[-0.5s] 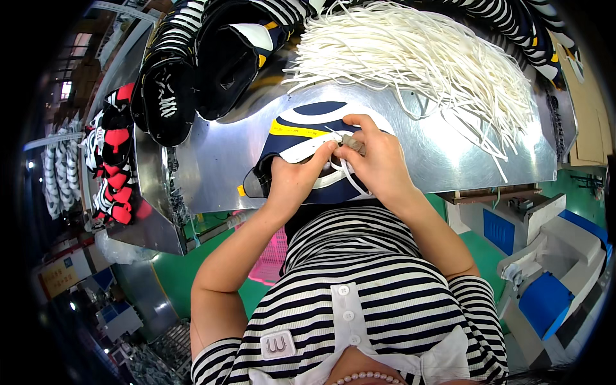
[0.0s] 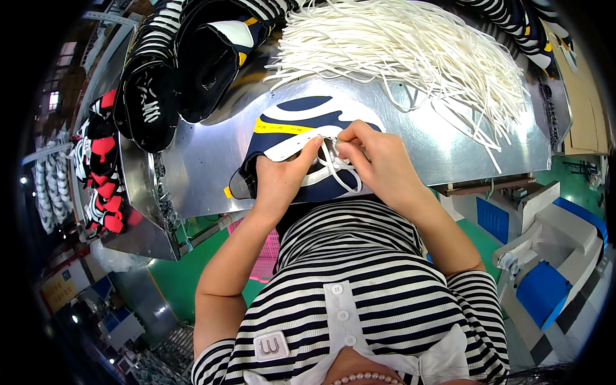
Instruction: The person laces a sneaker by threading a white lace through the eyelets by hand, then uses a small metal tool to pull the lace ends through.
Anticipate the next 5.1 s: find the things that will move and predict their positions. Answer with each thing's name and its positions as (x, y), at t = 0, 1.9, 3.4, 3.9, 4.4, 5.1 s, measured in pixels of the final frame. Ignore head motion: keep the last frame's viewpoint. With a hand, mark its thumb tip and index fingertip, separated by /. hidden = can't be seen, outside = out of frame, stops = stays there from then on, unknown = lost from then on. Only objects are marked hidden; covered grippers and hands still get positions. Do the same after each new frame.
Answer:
navy, white and yellow sneaker upper: (308, 146) (315, 143) (309, 159) (309, 162) (304, 167) (308, 156)
white shoelace: (335, 164) (340, 146) (329, 174) (342, 167) (328, 173) (334, 162)
small metal lacing tool: (348, 142) (350, 164) (333, 157) (341, 141) (330, 139) (310, 159)
left hand: (319, 141)/(314, 132) (322, 164)/(307, 152) (317, 195)/(315, 191) (322, 195)/(318, 188) (316, 160)/(286, 134) (311, 170)/(297, 139)
right hand: (342, 147)/(347, 143) (351, 170)/(349, 159) (329, 165)/(323, 156) (361, 128)/(350, 108) (311, 151)/(310, 141) (317, 157)/(317, 143)

